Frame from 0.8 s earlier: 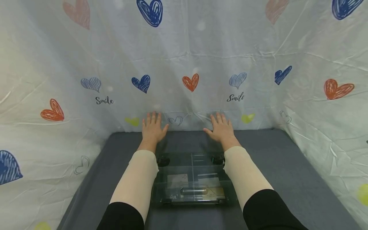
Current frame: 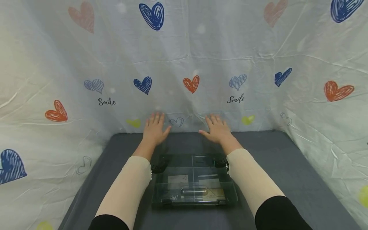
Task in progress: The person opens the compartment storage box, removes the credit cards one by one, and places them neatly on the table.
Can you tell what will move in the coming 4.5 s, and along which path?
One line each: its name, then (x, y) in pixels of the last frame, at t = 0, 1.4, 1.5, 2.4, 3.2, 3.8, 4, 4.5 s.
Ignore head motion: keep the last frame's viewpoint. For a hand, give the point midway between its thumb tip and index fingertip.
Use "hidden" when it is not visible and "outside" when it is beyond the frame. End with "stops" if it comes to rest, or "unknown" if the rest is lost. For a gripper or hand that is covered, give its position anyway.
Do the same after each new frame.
left hand: (166, 120) (172, 150) (172, 153) (175, 179) (169, 201) (168, 205) stops

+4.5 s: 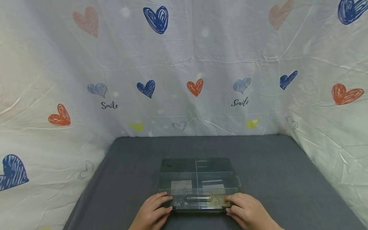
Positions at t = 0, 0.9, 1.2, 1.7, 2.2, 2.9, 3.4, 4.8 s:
left hand: (171, 213) (165, 216) (169, 217) (171, 219) (164, 199) (163, 201) (159, 200) (156, 192)
right hand: (225, 214) (227, 216) (224, 218) (224, 200) (235, 195) (232, 205) (234, 204) (241, 200)

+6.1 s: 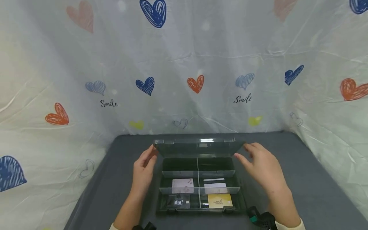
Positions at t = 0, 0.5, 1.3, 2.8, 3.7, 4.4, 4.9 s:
translucent dark compartment storage box: (199, 176) (199, 173) (198, 168) (198, 171) stops
left hand: (154, 151) (160, 152) (163, 157) (162, 162) (162, 159) (161, 166) (164, 189)
right hand: (238, 153) (235, 149) (230, 151) (227, 154) (229, 152) (230, 158) (224, 179)

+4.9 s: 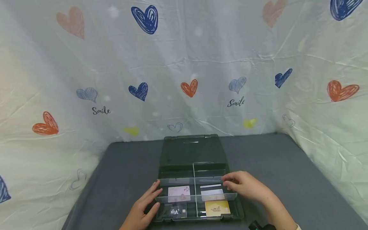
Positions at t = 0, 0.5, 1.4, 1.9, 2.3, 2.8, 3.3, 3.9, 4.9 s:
white card with magnetic stripe: (212, 192) (212, 192) (206, 192) (206, 192) (207, 190) (205, 188) (206, 187) (212, 180) (230, 174)
right hand: (221, 183) (218, 190) (214, 189) (214, 190) (212, 186) (206, 184) (209, 181) (218, 173) (237, 167)

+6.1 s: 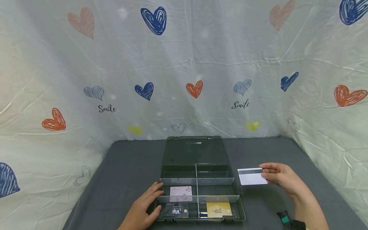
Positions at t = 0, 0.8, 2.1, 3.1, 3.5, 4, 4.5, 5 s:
right hand: (259, 171) (263, 177) (260, 179) (250, 171) (240, 176) (229, 187) (223, 203) (220, 211)

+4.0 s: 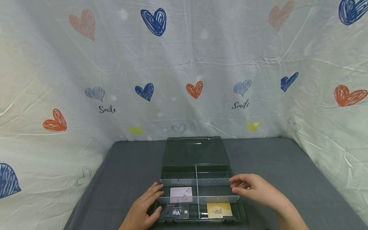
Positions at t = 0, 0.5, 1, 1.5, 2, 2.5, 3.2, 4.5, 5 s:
yellow card: (219, 210) (219, 210) (216, 211) (215, 211) (211, 211) (210, 211) (211, 210) (210, 206) (213, 201)
right hand: (229, 187) (223, 203) (220, 211) (225, 211) (219, 210) (218, 208) (220, 206) (213, 200) (219, 194)

